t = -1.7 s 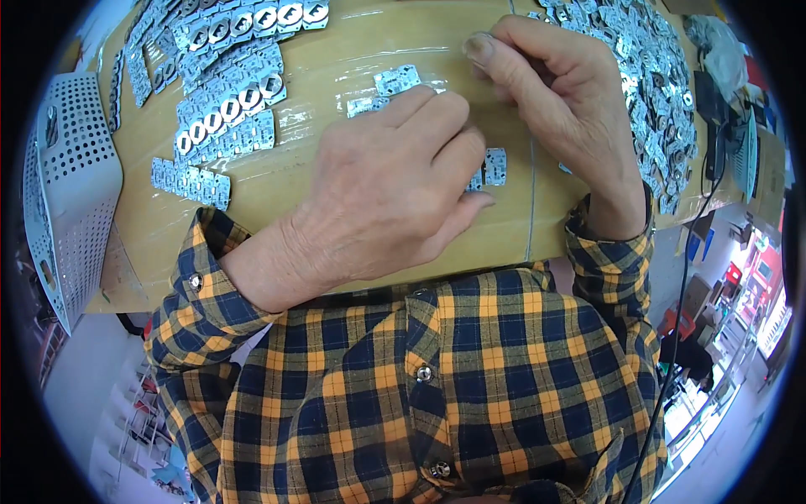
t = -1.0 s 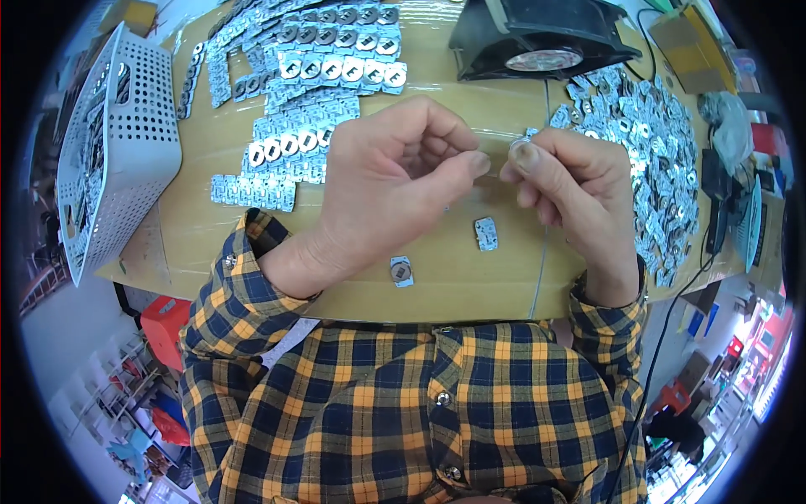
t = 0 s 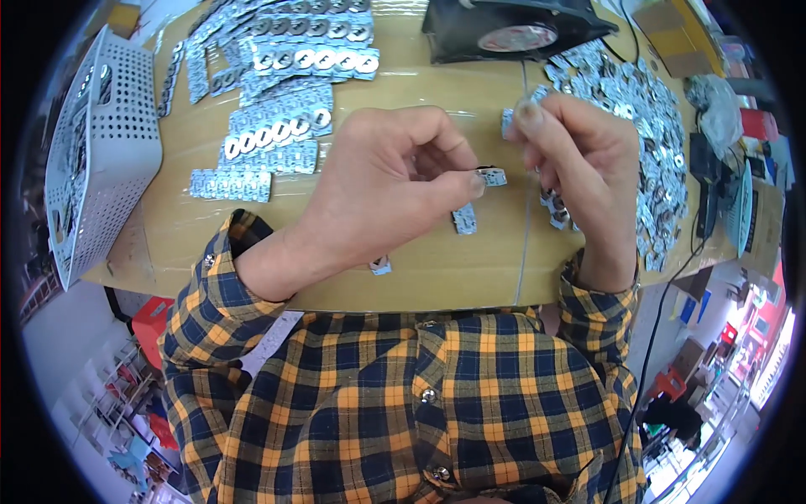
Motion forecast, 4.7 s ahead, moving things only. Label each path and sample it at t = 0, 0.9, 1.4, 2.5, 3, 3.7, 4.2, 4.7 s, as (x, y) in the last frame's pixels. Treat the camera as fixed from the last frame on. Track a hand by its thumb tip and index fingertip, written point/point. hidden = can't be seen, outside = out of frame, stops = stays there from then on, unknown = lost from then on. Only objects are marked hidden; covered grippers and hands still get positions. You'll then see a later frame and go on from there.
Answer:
silver coin cell battery: hidden (463, 133) hidden (431, 131) (456, 137) (480, 141) (496, 144) hidden
small circuit board: (491, 176) (458, 164) (465, 129) (466, 140) (473, 135) (483, 128) hidden hidden
small circuit board with round holder: (380, 265) (380, 265) (380, 265) (380, 265) (380, 265) (368, 277) hidden hidden
left hand: (472, 184)/(466, 171) (440, 140)/(445, 114) (439, 162)/(444, 122) (416, 142)/(418, 80) (90, 448)/(98, 450) unknown
right hand: (535, 106)/(518, 127) (479, 148)/(476, 179) (492, 127)/(479, 156) (485, 111)/(492, 147) (476, 142)/(467, 124) (376, 268)/(384, 261) (501, 155)/(511, 147) (558, 183)/(567, 180)

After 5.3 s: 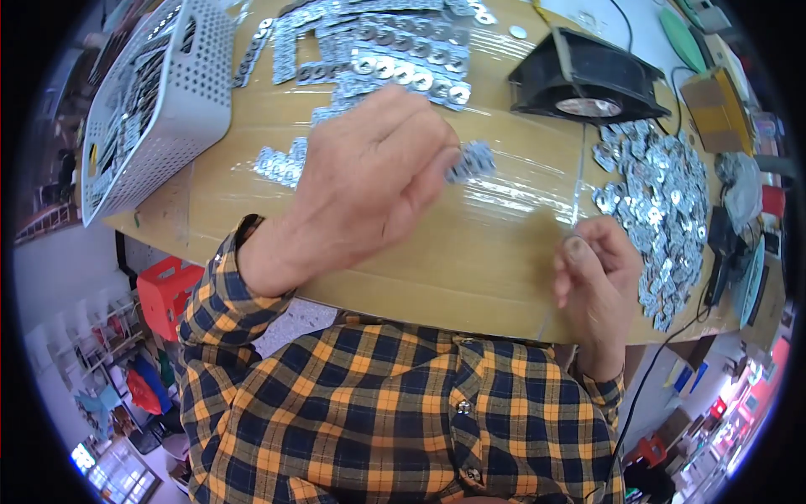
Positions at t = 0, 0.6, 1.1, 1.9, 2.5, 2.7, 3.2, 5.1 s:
silver coin cell battery: hidden (570, 230) (572, 212) (565, 208) (549, 217) hidden hidden hidden
strip of small circuit boards: (453, 164) (510, 224) (503, 218) (491, 210) (494, 220) (492, 227) (508, 206) (511, 210)
left hand: (436, 149)/(439, 142) (518, 233)/(530, 213) (512, 229)/(522, 215) (499, 221)/(505, 208) (493, 229)/(508, 212) (490, 232)/(504, 218) (509, 214)/(511, 199) (526, 208)/(529, 204)
right hand: (580, 232)/(578, 234) (586, 231)/(564, 240) (585, 211)/(569, 231) (577, 204)/(567, 189) (549, 215)/(544, 202) (551, 224)/(545, 227) (548, 210)/(548, 220) (553, 207)/(556, 217)

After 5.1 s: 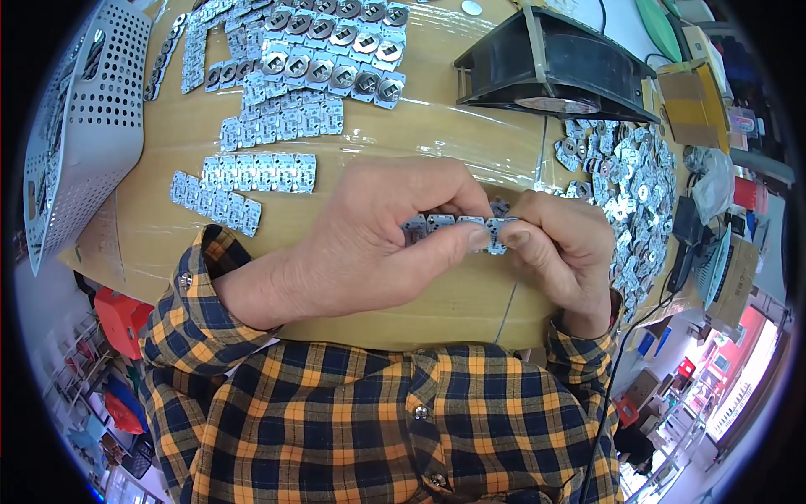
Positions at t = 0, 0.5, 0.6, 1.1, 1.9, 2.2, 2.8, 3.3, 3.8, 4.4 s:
strip of small circuit boards: (458, 229) (439, 204) (446, 213) (480, 208) (454, 218) (454, 216) (461, 211) (475, 200) (485, 207) (484, 207)
small circuit board: hidden (520, 207) (516, 207) (501, 213) (454, 252) (431, 270) stops
left hand: (475, 231)/(480, 225) (470, 213)/(483, 192) (462, 216)/(486, 194) (449, 206)/(481, 187) (471, 224)/(493, 207) (470, 224)/(490, 206) (473, 214)/(476, 201) (454, 207)/(480, 182) (450, 203)/(485, 180) (455, 209)/(483, 183)
right hand: (509, 225)/(511, 232) (540, 187)/(523, 229) (537, 187)/(522, 226) (525, 192)/(519, 236) (508, 216)/(518, 226) (508, 222)/(513, 236) (505, 220)/(507, 230) (523, 193)/(513, 227) (524, 196)/(513, 227) (525, 215)/(522, 228)

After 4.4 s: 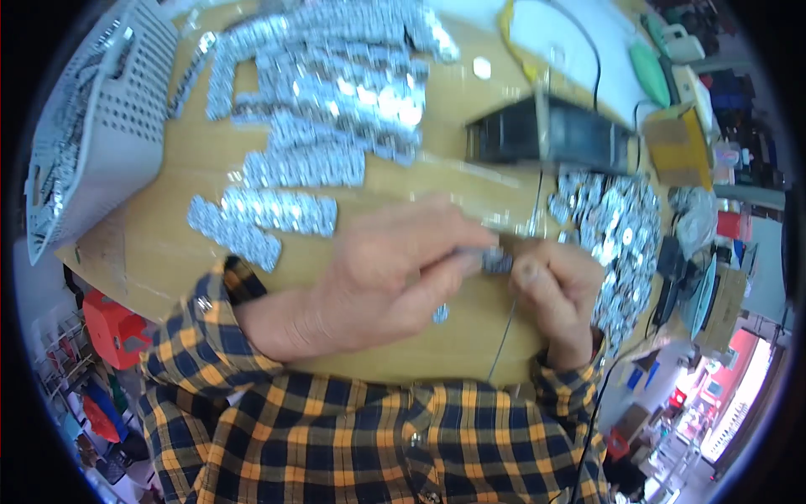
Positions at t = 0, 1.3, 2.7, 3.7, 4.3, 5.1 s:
strip of small circuit boards: (485, 258) (474, 246) (472, 242) (478, 262) (479, 262) (486, 258)
small circuit board: hidden (509, 254) (497, 285) hidden hidden hidden
left hand: (460, 260)/(486, 238) (475, 262)/(493, 241) (468, 257)/(482, 234) (468, 271)/(478, 254) (481, 273)/(489, 259) (460, 255)/(486, 238)
right hand: (519, 265)/(516, 276) (526, 236)/(512, 271) (509, 292)/(524, 302) (496, 266)/(492, 272) (522, 252)/(506, 287) (509, 252)/(494, 278)

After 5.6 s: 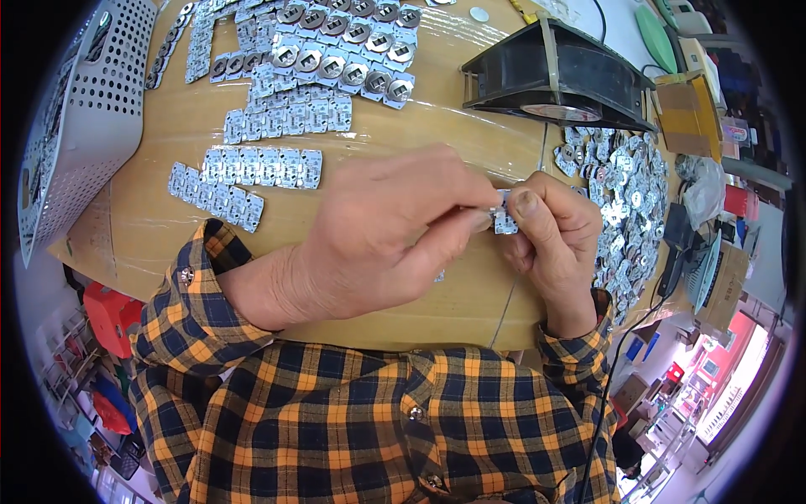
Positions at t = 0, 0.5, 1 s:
strip of small circuit boards: (487, 214) (491, 212) (504, 238)
left hand: (466, 215)/(488, 197) (475, 214)/(490, 199) (493, 238)/(504, 224)
right hand: (520, 192)/(509, 226) (492, 233)/(500, 233) (520, 215)/(506, 257)

